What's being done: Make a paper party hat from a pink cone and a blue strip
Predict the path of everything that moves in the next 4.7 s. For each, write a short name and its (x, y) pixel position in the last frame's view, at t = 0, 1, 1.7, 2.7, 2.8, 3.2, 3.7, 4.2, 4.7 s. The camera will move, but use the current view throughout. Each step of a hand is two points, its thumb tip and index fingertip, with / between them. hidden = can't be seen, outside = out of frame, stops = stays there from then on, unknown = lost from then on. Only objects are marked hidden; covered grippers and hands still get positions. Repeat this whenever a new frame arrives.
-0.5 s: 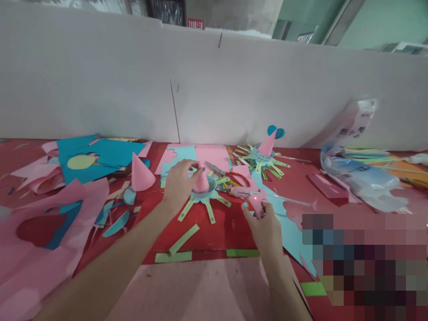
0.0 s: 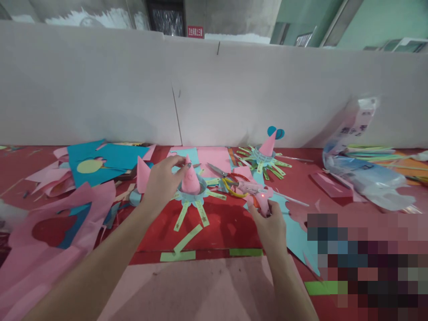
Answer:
pink cone party hat with blue brim and green strips: (191, 185) (196, 192) (201, 192) stops
pink hot glue gun: (261, 196) (267, 192) (251, 196) (234, 206) (233, 206) (232, 206) (234, 207) (232, 206) (231, 205)
left hand: (189, 165)/(189, 163) (188, 174)/(196, 168) (192, 189)/(194, 185) (199, 202)/(200, 203) stops
right hand: (249, 202)/(262, 201) (255, 199)/(265, 202) (242, 206)/(253, 202) (233, 218)/(241, 212) (231, 218)/(239, 212) (231, 219)/(239, 213) (232, 218)/(240, 212) (231, 218)/(237, 212) (228, 217)/(237, 211)

